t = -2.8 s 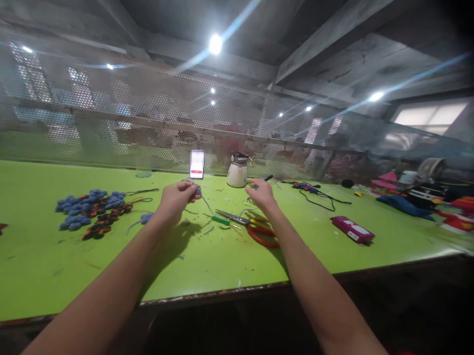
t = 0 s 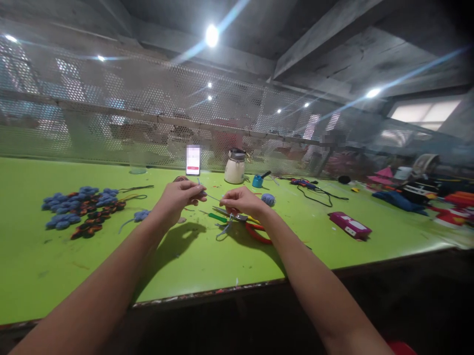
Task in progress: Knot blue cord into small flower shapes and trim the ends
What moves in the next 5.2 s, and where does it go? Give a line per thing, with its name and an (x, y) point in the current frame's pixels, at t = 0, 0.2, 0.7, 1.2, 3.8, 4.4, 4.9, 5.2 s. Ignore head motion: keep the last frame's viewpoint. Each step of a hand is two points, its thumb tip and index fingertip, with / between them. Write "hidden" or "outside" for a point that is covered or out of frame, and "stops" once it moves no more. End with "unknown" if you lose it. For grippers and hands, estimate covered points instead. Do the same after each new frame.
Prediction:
blue cord flower with trailing ends: (201, 188) (200, 190) (208, 194) (211, 206) (212, 207) (205, 204) (206, 204) (211, 208)
left hand: (206, 188)/(205, 190) (206, 189)/(205, 191) (213, 193)/(210, 194) (211, 210)/(211, 207) (215, 204)/(214, 213) (211, 200)/(207, 212) (208, 196)/(205, 214) (208, 190)/(204, 197)
right hand: (219, 203)/(222, 209) (219, 203)/(221, 208) (204, 203)/(204, 198) (209, 212)/(213, 211) (218, 206)/(215, 201) (202, 210)/(206, 208) (202, 210)/(206, 206) (210, 212)/(213, 209)

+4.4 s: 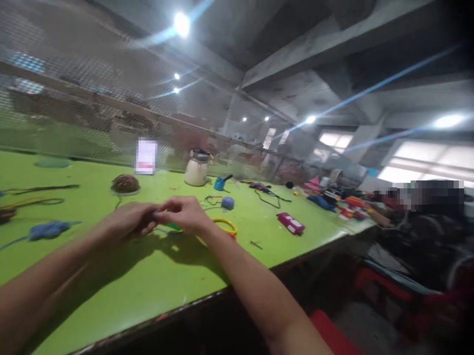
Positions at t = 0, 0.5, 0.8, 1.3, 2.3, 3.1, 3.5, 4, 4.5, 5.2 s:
blue cord flower with trailing ends: (158, 211) (159, 212) (165, 216) (171, 211) (170, 206) (165, 209) (172, 213) (170, 210) (173, 209) (169, 201)
left hand: (166, 206)/(161, 220) (163, 202)/(157, 223) (163, 195)/(158, 202) (172, 213)/(171, 212) (171, 211)/(173, 204) (168, 213)/(166, 212) (166, 225)/(170, 221) (175, 214)/(167, 218) (172, 214)/(172, 210) (168, 210)/(172, 205)
right hand: (153, 219)/(159, 216) (152, 219)/(159, 213) (163, 220)/(168, 217) (170, 216)/(176, 213) (171, 210)/(176, 208) (173, 217)/(173, 215) (169, 209)/(175, 212) (169, 204)/(174, 208) (171, 201)/(178, 205) (172, 198)/(178, 204)

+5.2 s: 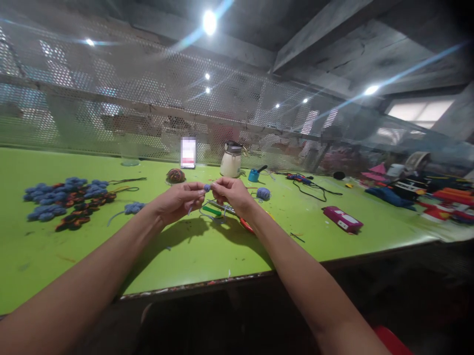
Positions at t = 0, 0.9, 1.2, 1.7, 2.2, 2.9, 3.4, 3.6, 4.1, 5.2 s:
left hand: (207, 196)/(210, 191) (205, 189)/(207, 191) (205, 189)/(208, 191) (207, 194)/(211, 193) (206, 198)/(216, 191) (210, 190)/(212, 191) (198, 183)/(203, 190) (205, 187)/(202, 192) stops

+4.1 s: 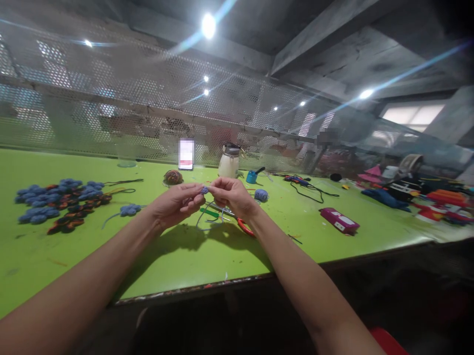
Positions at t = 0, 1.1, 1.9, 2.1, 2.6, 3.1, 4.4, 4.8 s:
left hand: (206, 188)/(202, 195) (206, 188)/(203, 191) (205, 186)/(197, 195) (205, 185)/(197, 193) (205, 187)/(199, 194) (207, 186)/(199, 193) (202, 177)/(206, 182) (210, 188)/(209, 182)

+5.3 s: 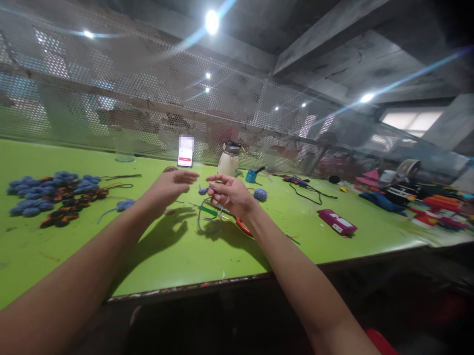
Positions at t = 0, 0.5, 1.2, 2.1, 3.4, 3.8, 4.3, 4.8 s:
blue cord flower with trailing ends: (203, 190) (204, 189) (190, 193) hidden (157, 174) (168, 164) (165, 166) (175, 161)
scissors with red and yellow handles: (239, 220) (239, 220) (239, 220) (236, 215) (291, 241) (211, 219) (167, 184) (161, 174)
left hand: (192, 188)/(199, 178) (207, 184)/(212, 193) (195, 193)/(189, 196) unknown
right hand: (209, 185)/(209, 181) (206, 184)/(207, 182) (210, 203)/(204, 195) (255, 223)/(238, 207) (289, 239)/(292, 256) (232, 195)/(216, 233) (214, 172)/(189, 200) (213, 168)/(188, 200)

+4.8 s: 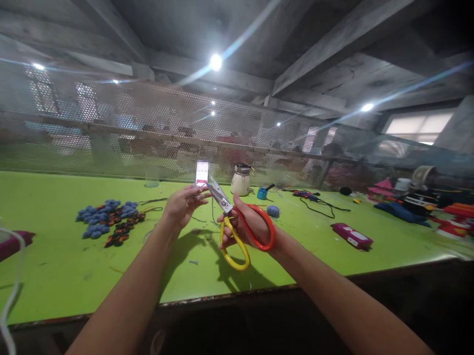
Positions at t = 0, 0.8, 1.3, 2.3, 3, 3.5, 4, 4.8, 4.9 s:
blue cord flower with trailing ends: (205, 188) (208, 192) (209, 194) (206, 197) (202, 199) (176, 205) (162, 203) hidden hidden
scissors with red and yellow handles: (229, 209) (230, 208) (229, 210) (225, 213) (233, 204) (243, 221) (254, 235) stops
left hand: (202, 189)/(203, 189) (204, 191)/(205, 191) (205, 193)/(205, 192) (204, 193)/(203, 194) (199, 195)/(198, 194) (183, 197)/(178, 195) (167, 194)/(166, 193) unknown
right hand: (237, 193)/(220, 220) (238, 192)/(222, 219) (234, 194)/(218, 219) (232, 197)/(216, 217) (231, 193)/(225, 207) (243, 233)/(240, 218) (263, 237)/(250, 232) (241, 224)/(235, 227) (231, 220)/(226, 225)

